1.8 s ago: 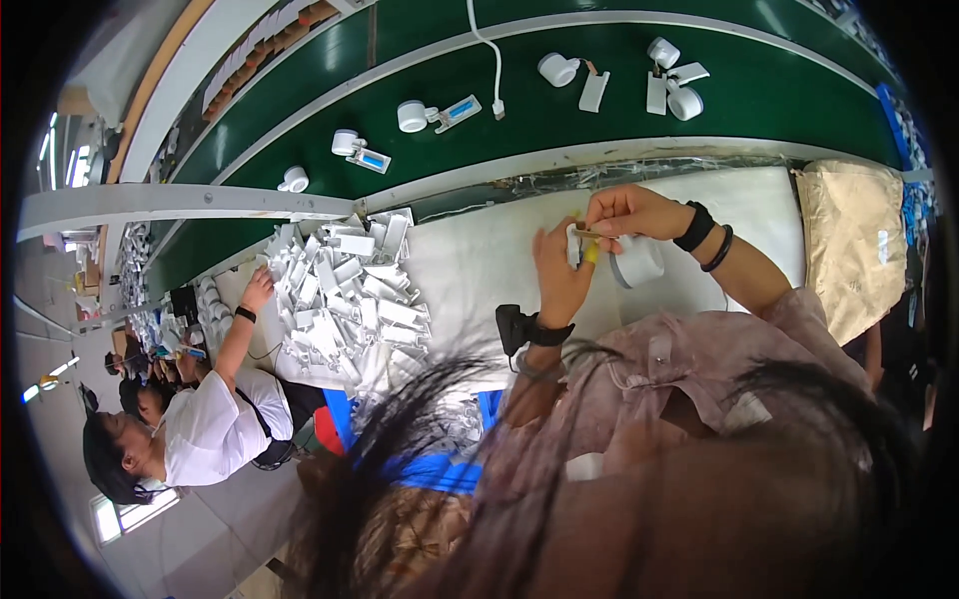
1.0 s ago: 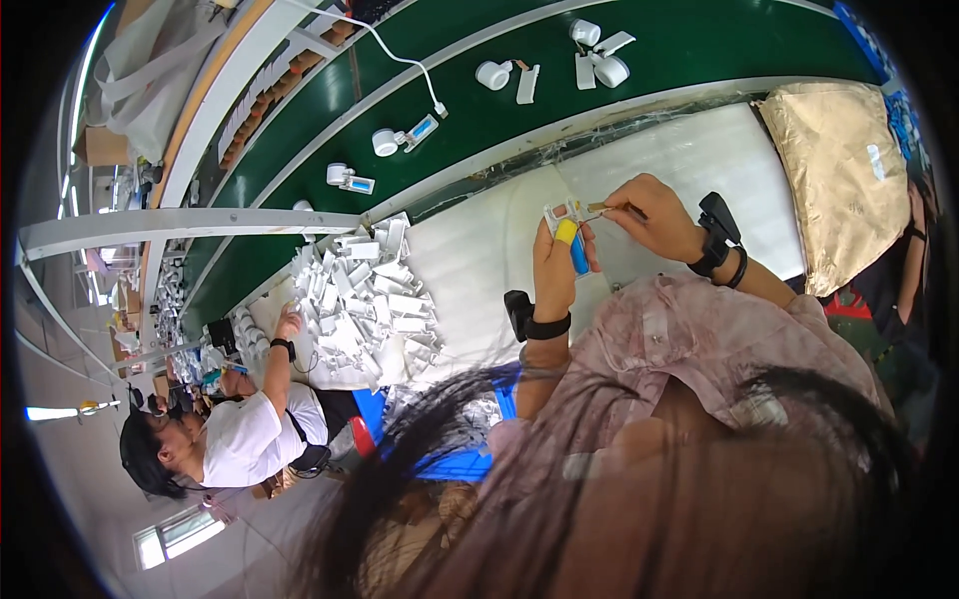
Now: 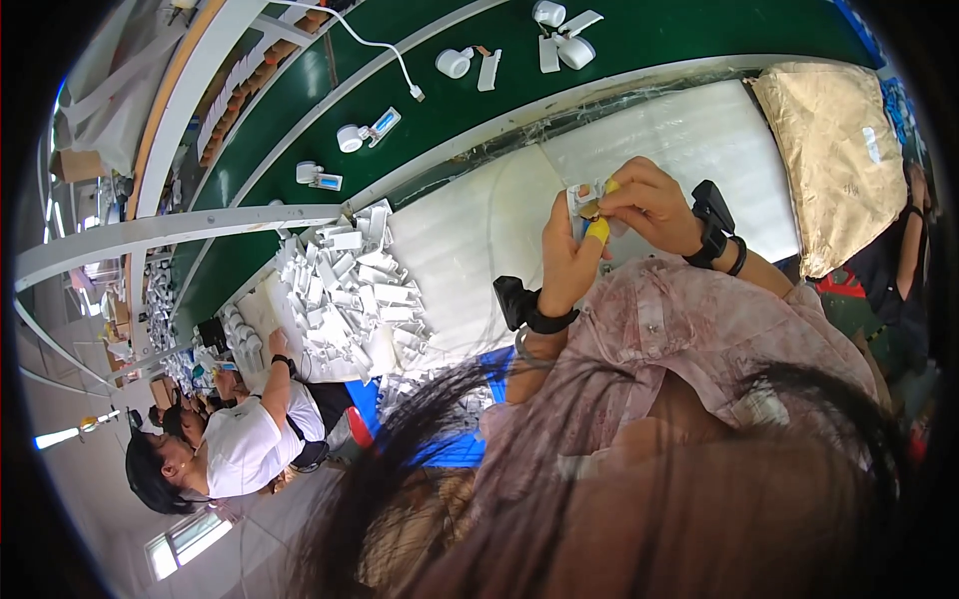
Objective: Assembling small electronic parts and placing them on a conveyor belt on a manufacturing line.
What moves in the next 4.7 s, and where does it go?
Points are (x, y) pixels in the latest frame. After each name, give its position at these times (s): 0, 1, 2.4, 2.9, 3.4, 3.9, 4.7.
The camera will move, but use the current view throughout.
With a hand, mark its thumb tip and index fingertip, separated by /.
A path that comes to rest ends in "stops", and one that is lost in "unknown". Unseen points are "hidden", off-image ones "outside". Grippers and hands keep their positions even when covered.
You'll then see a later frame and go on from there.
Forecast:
white mini fan assembly with blue battery: (587, 211) (594, 204) (569, 20) stops
white mini fan assembly with blue battery: (469, 64) (469, 64) (432, 91) (436, 103) (598, 179) (614, 192) (607, 179)
left hand: (597, 224)/(593, 192) (598, 212)/(598, 188) (455, 101)/(438, 93) (443, 115)/(437, 111) (578, 193)/(582, 179) (593, 192)/(599, 156) (607, 188)/(608, 161)
right hand: (612, 210)/(607, 203) (613, 212)/(611, 203) (621, 54)/(617, 52) (601, 123)/(597, 120) (611, 181)/(609, 184) (636, 224)/(638, 222) (637, 190)/(635, 180)

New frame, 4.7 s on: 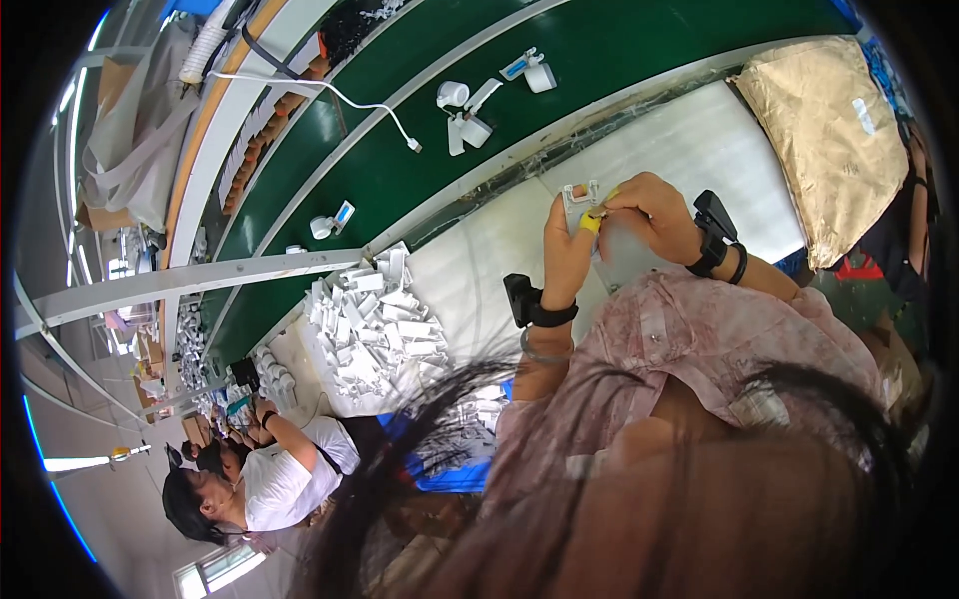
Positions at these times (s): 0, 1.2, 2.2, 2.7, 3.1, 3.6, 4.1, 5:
white mini fan assembly with blue battery: (586, 207) (597, 216) (602, 218) (584, 190) (583, 82) (545, 78) stops
white mini fan assembly with blue battery: (453, 111) (453, 111) (453, 111) (453, 111) (453, 111) (361, 98) (402, 141) (578, 223)
left hand: (591, 214)/(589, 188) (603, 229)/(598, 196) (603, 219)/(608, 200) (563, 209)/(560, 184) (405, 181)/(399, 174) (407, 168)/(400, 164) (448, 185)/(457, 170) (573, 222)/(582, 203)
right hand: (618, 212)/(613, 203) (618, 216)/(616, 208) (624, 218)/(620, 212) (608, 183)/(605, 183) (596, 72)/(597, 69) (596, 116)/(590, 110) (578, 184)/(563, 172) (617, 239)/(626, 233)

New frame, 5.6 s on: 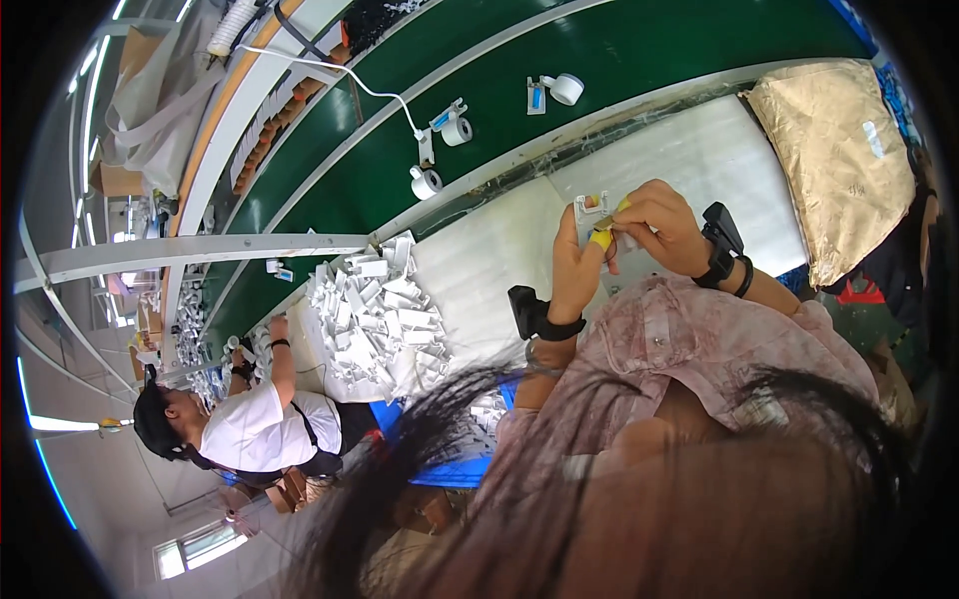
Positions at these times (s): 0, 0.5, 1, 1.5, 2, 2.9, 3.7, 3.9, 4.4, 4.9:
white mini fan assembly with blue battery: (595, 219) (603, 219) (604, 221) (606, 219) (606, 215) (612, 221) (605, 223) (600, 226) (610, 231) (619, 240)
left hand: (599, 234)/(597, 199) (606, 237)/(608, 202) (610, 235)/(607, 201) (611, 226)/(613, 204) (610, 226)/(613, 208) (614, 232)/(620, 221) (610, 233)/(617, 228) (605, 238)/(611, 225) (615, 242)/(619, 225) (621, 249)/(626, 233)
right hand: (624, 226)/(622, 218) (624, 226)/(622, 219) (626, 223)/(625, 215) (627, 222)/(627, 214) (625, 223)/(623, 216) (627, 233)/(625, 224) (623, 236)/(622, 229) (619, 233)/(616, 228) (628, 243)/(627, 236) (634, 249)/(633, 244)

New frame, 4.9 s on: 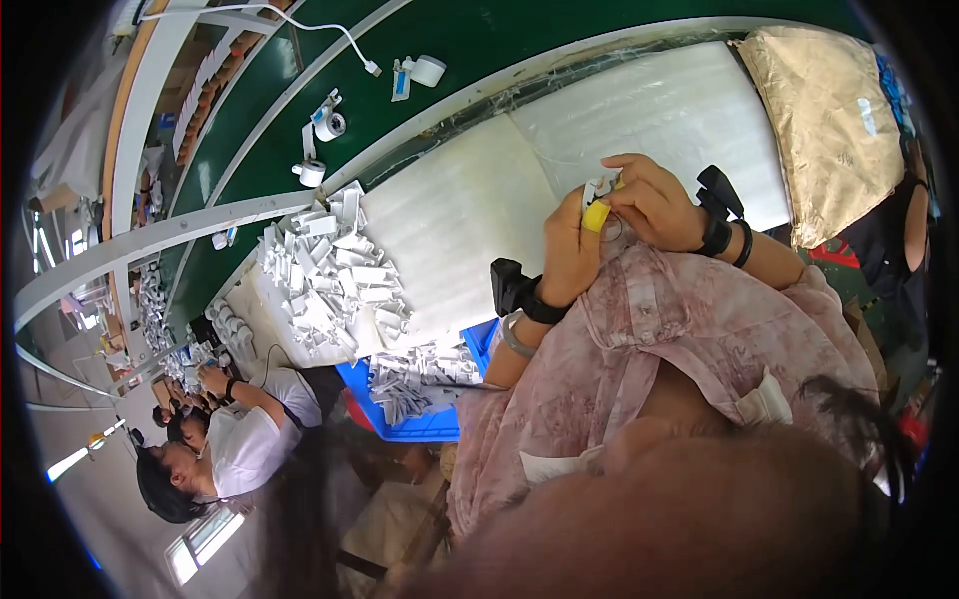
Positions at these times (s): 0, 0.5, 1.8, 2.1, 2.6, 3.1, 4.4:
white mini fan assembly with blue battery: (599, 198) (550, 184) (494, 18) stops
white mini fan assembly with blue battery: (309, 162) (309, 162) (339, 164) (363, 137) (365, 132) (362, 132) hidden
left hand: (598, 202)/(603, 184) (527, 207)/(523, 176) (332, 161)/(326, 160) (362, 151)/(361, 148) (371, 144)/(361, 144) (389, 166)/(381, 157) (462, 156)/(455, 145)
right hand: (613, 203)/(613, 199) (574, 156)/(573, 152) (563, 106)/(557, 104) (556, 151)/(549, 149) (564, 179)/(560, 177) (542, 196)/(535, 193) (551, 224)/(544, 221)

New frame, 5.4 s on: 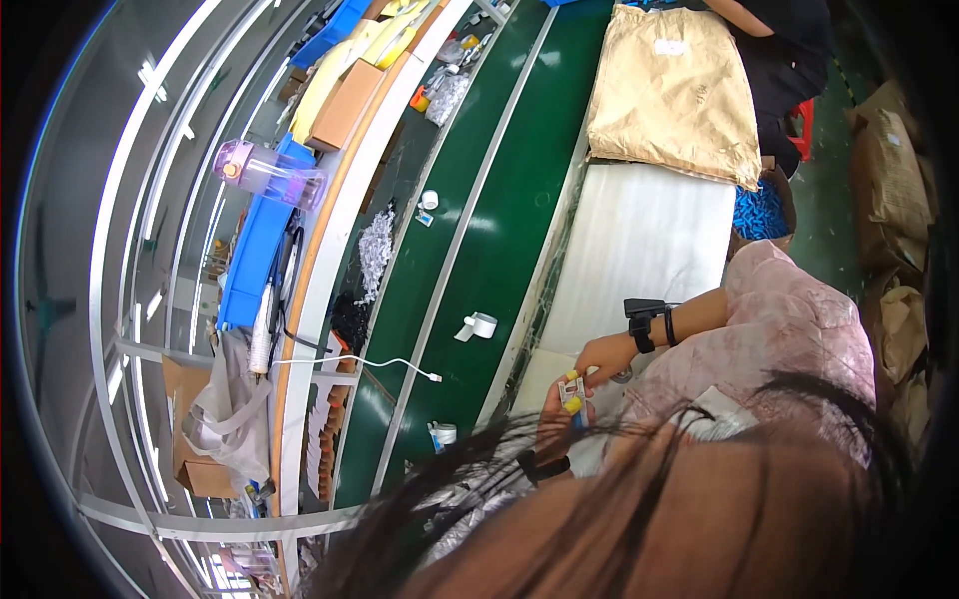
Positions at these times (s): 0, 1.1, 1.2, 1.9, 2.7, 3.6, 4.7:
white mini fan assembly with blue battery: (574, 400) (571, 402) (572, 401) (571, 404) (572, 400) (575, 403) (493, 347)
left hand: (565, 391)/(576, 379) (561, 402)/(560, 383) (556, 401)/(555, 382) (579, 406)/(560, 389) (581, 405)/(564, 389) (571, 406)/(577, 395) (471, 353)/(484, 340)
right hand: (592, 390)/(584, 391) (583, 371)/(584, 364) (579, 372)/(578, 366) (582, 389)/(574, 389) (583, 391)/(575, 392) (585, 393)/(576, 395) (610, 350)/(611, 348)

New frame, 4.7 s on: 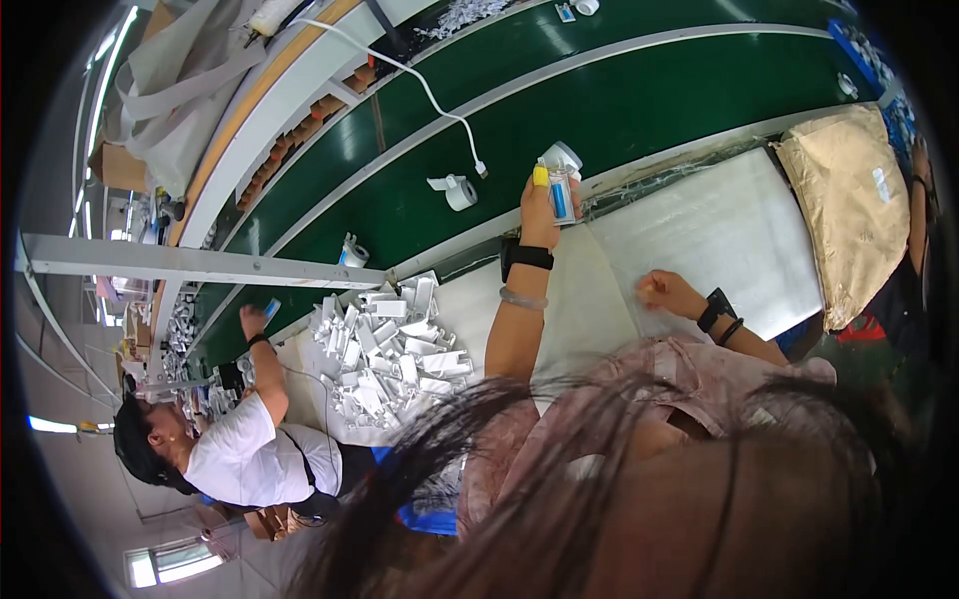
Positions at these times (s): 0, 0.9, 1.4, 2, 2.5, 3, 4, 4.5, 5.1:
white mini fan assembly with blue battery: (562, 186) (619, 270) (625, 285) (607, 310) (598, 311) (576, 296) (569, 299) stops
left hand: (536, 170)/(558, 169) (607, 281)/(601, 260) (622, 312)/(619, 291) (588, 294)/(623, 289) (569, 266)/(605, 255) (560, 273)/(574, 251) (567, 278)/(553, 257) (555, 276)/(543, 256) (556, 280)/(544, 260)
right hand: (642, 292)/(641, 289) (679, 244)/(640, 218) (649, 289)/(625, 236) (610, 293)/(597, 255) (594, 282)/(580, 241) (628, 281)/(612, 254) (601, 340)/(588, 303) (612, 338)/(612, 332) (613, 337)/(611, 332)

